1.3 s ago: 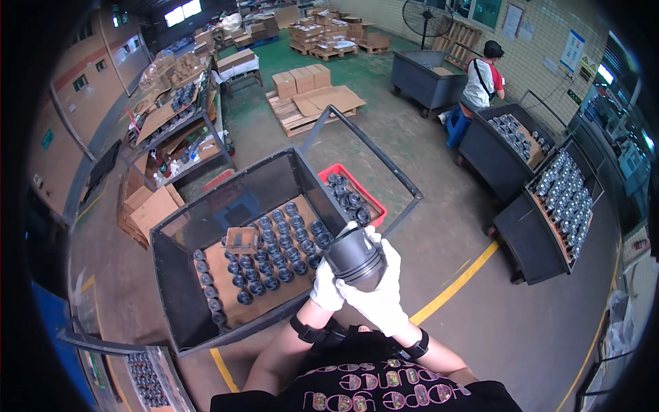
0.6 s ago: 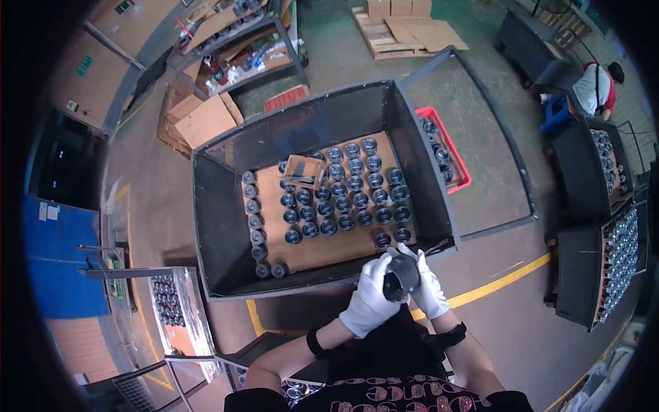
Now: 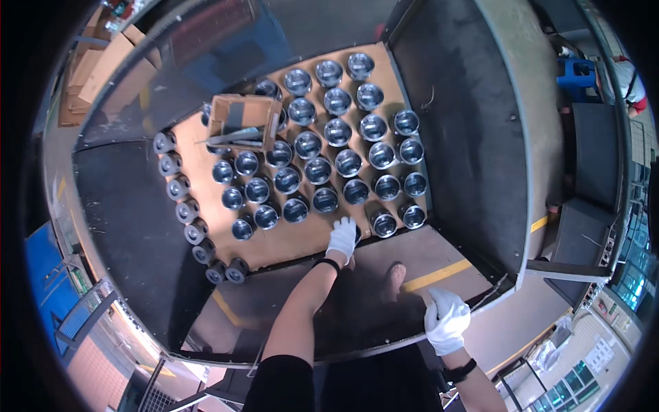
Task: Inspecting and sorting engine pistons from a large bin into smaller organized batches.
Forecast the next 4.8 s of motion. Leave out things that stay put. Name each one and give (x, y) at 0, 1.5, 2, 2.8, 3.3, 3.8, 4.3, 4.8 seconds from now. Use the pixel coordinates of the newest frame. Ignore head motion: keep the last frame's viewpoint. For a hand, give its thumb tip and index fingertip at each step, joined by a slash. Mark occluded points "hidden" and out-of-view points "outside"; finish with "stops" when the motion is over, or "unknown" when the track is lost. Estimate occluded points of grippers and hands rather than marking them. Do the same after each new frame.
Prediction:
grey metal piston: (236, 272) (475, 352) (530, 409) hidden hidden outside (290, 288) (320, 239)
left hand: (351, 235)/(351, 220) (490, 396)/(506, 383) outside unknown
right hand: (436, 301)/(434, 292) (516, 346)/(489, 339) (565, 402)/(560, 400) unknown

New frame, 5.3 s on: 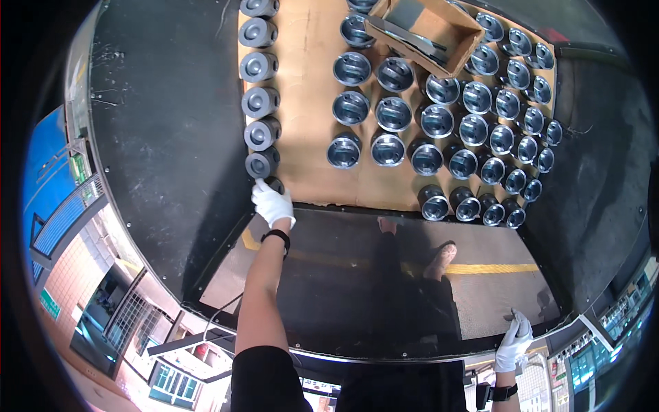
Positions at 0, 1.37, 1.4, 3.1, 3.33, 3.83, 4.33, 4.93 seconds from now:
grey metal piston: (272, 188) hidden hidden hidden hidden (389, 246) (413, 197) (406, 194)
grey metal piston: (262, 163) (262, 163) (262, 163) (262, 163) (262, 163) (262, 163) (262, 163) (276, 162)
left hand: (288, 193)/(259, 179) outside outside unknown
right hand: (518, 319)/(515, 313) outside outside unknown

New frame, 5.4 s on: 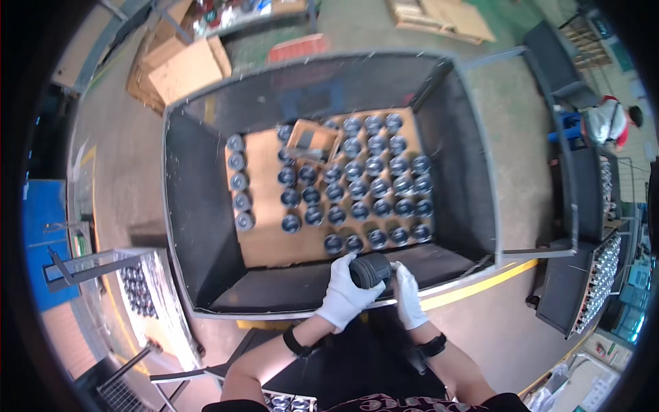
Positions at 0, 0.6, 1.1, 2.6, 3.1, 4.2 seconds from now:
grey metal piston: (370, 270) (506, 341) (556, 356) (345, 291) (310, 249) (310, 240)
grey metal piston: (244, 220) (244, 220) (244, 220) (244, 220) (244, 220) (295, 259)
left hand: (382, 286)/(351, 255) (498, 349)/(513, 323) (554, 359)/(564, 338) (352, 303)/(331, 273) (310, 255)/(309, 243) (308, 267)/(290, 257)
right hand: (396, 269)/(387, 265) (530, 319)/(520, 314) (549, 382)/(549, 358) (373, 281)/(374, 267) (386, 291)/(382, 280) (383, 285)/(383, 278)

